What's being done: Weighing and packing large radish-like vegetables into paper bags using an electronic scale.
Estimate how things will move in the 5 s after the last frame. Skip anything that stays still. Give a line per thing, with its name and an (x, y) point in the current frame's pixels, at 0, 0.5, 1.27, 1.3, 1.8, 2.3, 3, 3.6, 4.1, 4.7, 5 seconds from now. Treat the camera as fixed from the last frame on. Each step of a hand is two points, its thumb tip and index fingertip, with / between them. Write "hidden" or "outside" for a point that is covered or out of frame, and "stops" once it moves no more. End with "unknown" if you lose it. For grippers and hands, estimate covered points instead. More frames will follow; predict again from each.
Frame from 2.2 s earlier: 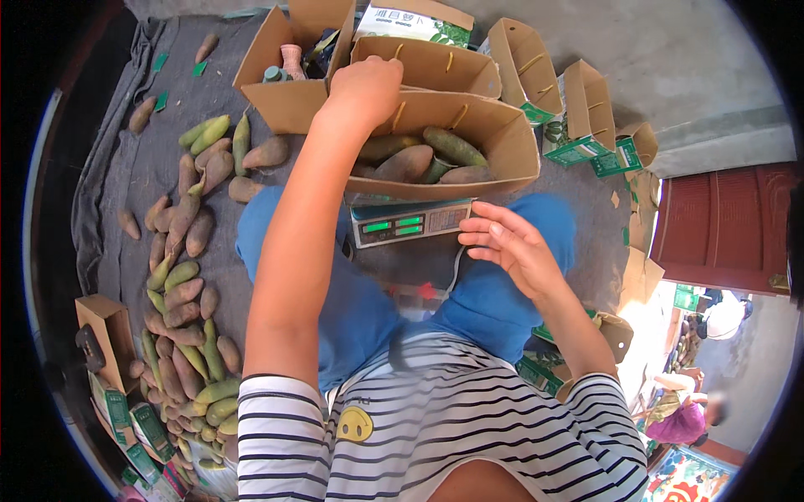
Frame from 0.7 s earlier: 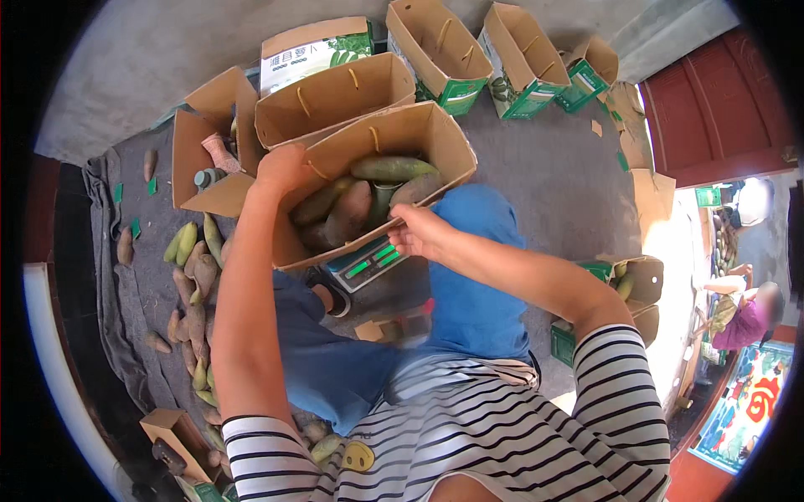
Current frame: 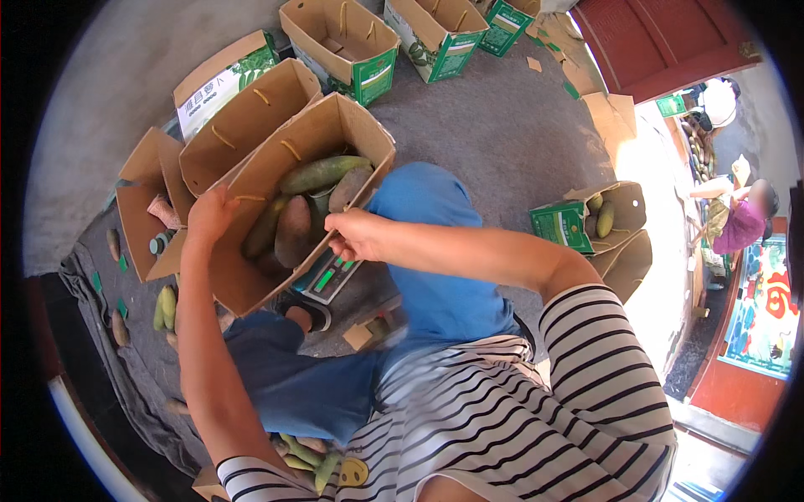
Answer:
cardboard carton with green print and yellow handles: (299, 201) (417, 123) (573, 164) (551, 159) (577, 152) (564, 156) (546, 146) hidden hidden hidden hidden
cardboard carton with green print and yellow handles: (245, 123) (245, 123) (245, 123) (245, 123) (245, 123) (245, 123) (246, 139) (231, 132) (259, 203) (263, 214) (271, 205)
left hand: (235, 203)/(224, 197) (270, 131)/(259, 123) (432, 154)/(443, 145) (377, 174)/(387, 163) (287, 279)/(286, 266) (309, 274)/(300, 263) (311, 278)/(307, 266) (328, 270)/(318, 250) (342, 285)/(334, 270) stops
right hand: (321, 226)/(325, 232) (400, 145)/(406, 155) (613, 170)/(615, 172) (597, 161)/(599, 161) (551, 159)/(555, 159) (551, 134)/(555, 125) (280, 153)/(265, 136) (275, 131)/(276, 131) (323, 212)/(322, 204) (329, 219)/(304, 203) (340, 211)/(330, 203)

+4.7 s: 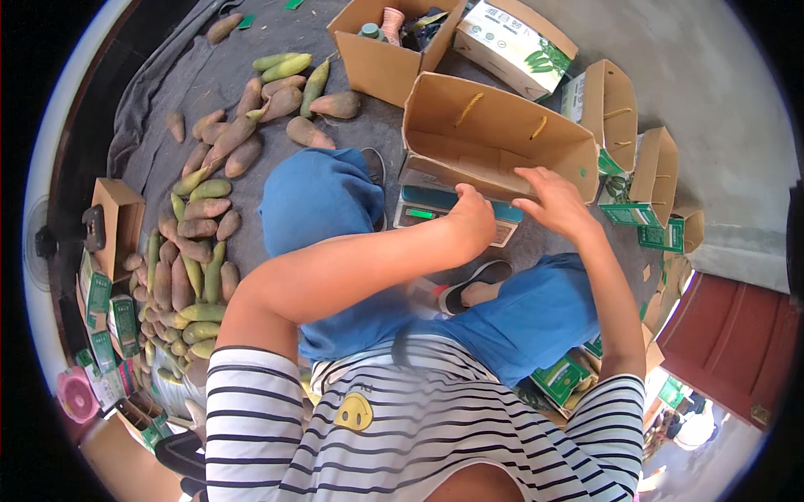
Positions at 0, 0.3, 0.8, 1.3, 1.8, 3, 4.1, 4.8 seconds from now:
cardboard carton with green print and yellow handles: (498, 141) (495, 141) (493, 121) (464, 138) stops
green radish with thin root: hidden hidden (211, 355) (211, 355) (216, 354) (260, 298) (314, 232) (314, 232)
green radish: hidden hidden (245, 336) (245, 336) (245, 336) (245, 336) (287, 265) (322, 293)
left hand: (466, 235)/(472, 219) (469, 240)/(474, 223) (498, 232)/(529, 203) (287, 321)/(276, 314) (224, 348)/(226, 353) (277, 289)/(272, 293) (310, 280)/(297, 280) (230, 324)/(237, 322)
right hand: (519, 201)/(520, 173) (519, 204)/(518, 192) (526, 182)/(534, 171) (405, 219)/(381, 185) (365, 196)/(345, 176) unknown

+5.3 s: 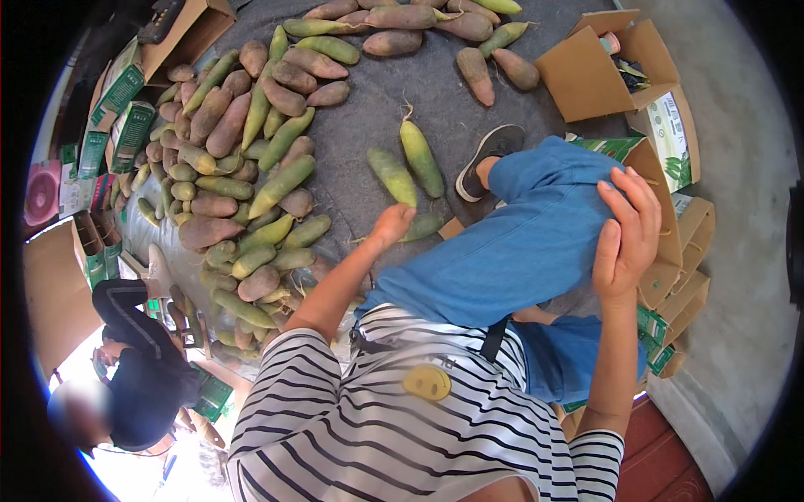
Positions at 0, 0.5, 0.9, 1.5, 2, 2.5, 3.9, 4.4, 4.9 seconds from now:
cardboard carton with green print and yellow handles: (658, 216) (658, 216) (658, 216) (630, 216) (626, 214) (630, 217) (629, 219) (628, 222) (637, 226)
green radish with thin root: (421, 158) (421, 158) (421, 158) (421, 158) (421, 158) (421, 158) (594, 101) (618, 239) (618, 239)
green radish: (392, 177) (400, 188) (400, 188) (400, 188) (400, 188) (400, 188) (400, 188) (400, 188) (400, 195)
green radish: (281, 186) (296, 176) (342, 185) (665, 199) (653, 237) hidden (608, 204) stops
left hand: (409, 209)/(405, 211) (283, 206)/(267, 190) (336, 194)/(322, 196) (537, 152)/(536, 113) (617, 195)/(623, 178) (390, 155)/(391, 143) (603, 138)/(611, 100) (657, 181)/(663, 163) (379, 189)/(385, 178)
right hand: (610, 218)/(606, 184) (609, 220)/(607, 189) (600, 224)/(613, 194) (608, 265)/(614, 254) (605, 262)/(609, 251) (613, 264)/(617, 254) (610, 263)/(613, 252) (605, 267)/(609, 254) (616, 272)/(619, 259)

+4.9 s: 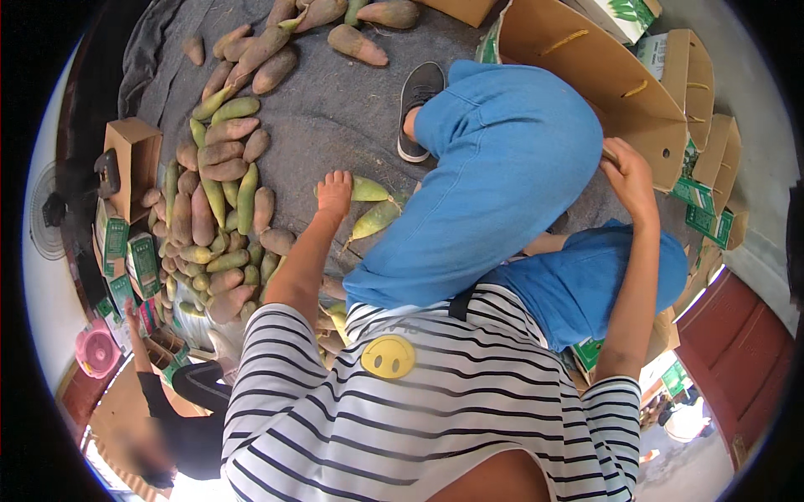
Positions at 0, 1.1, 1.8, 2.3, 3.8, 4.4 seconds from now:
cardboard carton with green print and yellow handles: (601, 94) (604, 100) (595, 93) (593, 88) (615, 102) (612, 102)
green radish: (374, 220) hidden hidden (335, 179) hidden hidden
green radish: (362, 190) (575, 5) (574, 104) stops
left hand: (345, 193)/(346, 180) (621, 55)/(620, 8) (373, 178)/(369, 168) (333, 193)/(327, 186) (610, 176)/(669, 129) (525, 165)/(545, 125)
right hand: (601, 160)/(597, 143) (588, 152)/(587, 136) (587, 159)/(584, 142) (582, 148)/(579, 133) (568, 148)/(575, 135) (574, 150)/(577, 143)

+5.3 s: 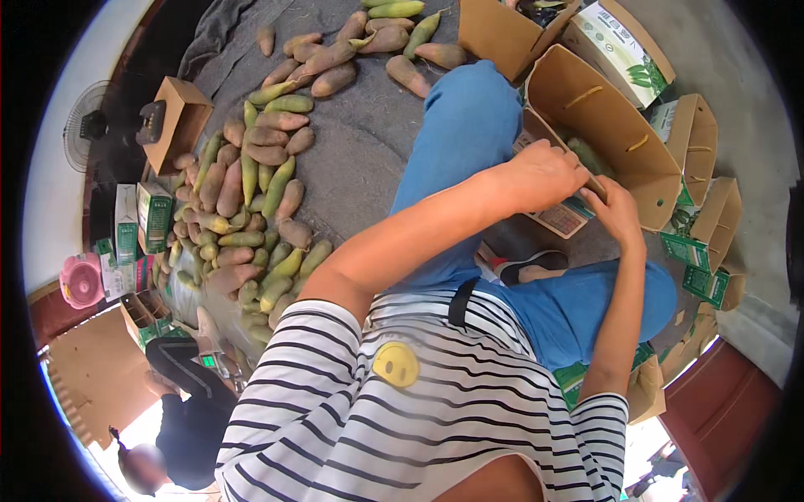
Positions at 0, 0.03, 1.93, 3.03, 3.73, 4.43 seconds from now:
cardboard carton with green print and yellow handles: (601, 136) (602, 137) (655, 167) (617, 148) (610, 143) (602, 137)
left hand: (564, 191)/(565, 178) (566, 192)/(568, 179) (535, 163)/(559, 127) (543, 150)/(560, 129) (579, 151)/(599, 121) (342, 280)/(331, 271)
right hand: (586, 191)/(594, 182) (586, 191)/(594, 182) (690, 248)/(706, 233) (601, 205)/(603, 202) (601, 201)/(613, 172) (601, 204)/(610, 175)

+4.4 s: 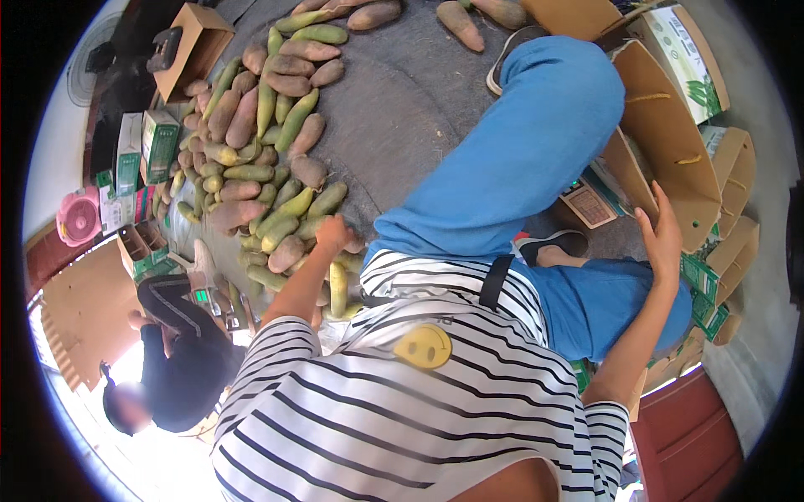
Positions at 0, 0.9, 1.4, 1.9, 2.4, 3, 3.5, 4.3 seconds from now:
long green radish: (325, 202) (327, 205) (397, 157) (393, 175) stops
tapered green radish: (286, 212) (286, 212) (286, 212) (286, 212) (388, 62) (615, 125) stops
left hand: (350, 228)/(340, 217) (322, 232)/(322, 218) (374, 159)/(362, 141) (338, 199)/(335, 188) (381, 76)/(354, 49) (514, 7)/outside (421, 139)/(418, 123) (383, 111)/(385, 105)

